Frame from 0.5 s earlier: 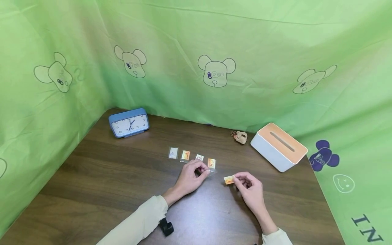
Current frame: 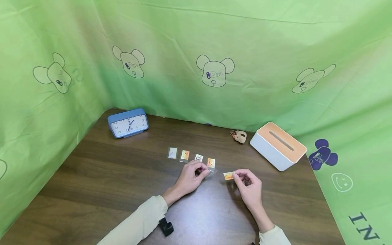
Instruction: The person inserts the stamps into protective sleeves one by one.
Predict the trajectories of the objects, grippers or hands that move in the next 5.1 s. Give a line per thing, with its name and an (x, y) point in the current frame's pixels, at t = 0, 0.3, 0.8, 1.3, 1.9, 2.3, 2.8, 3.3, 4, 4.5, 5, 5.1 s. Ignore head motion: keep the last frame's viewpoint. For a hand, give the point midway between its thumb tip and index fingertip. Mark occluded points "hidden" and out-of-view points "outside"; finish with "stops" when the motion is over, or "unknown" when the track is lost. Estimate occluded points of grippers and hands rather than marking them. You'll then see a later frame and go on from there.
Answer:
orange and yellow stamp: (228, 176) (225, 173) (221, 169) (221, 170) (219, 171) (216, 174) (215, 172) (214, 173) stops
right hand: (237, 176) (233, 172) (229, 169) (229, 170) (228, 172) (223, 174) (224, 174) stops

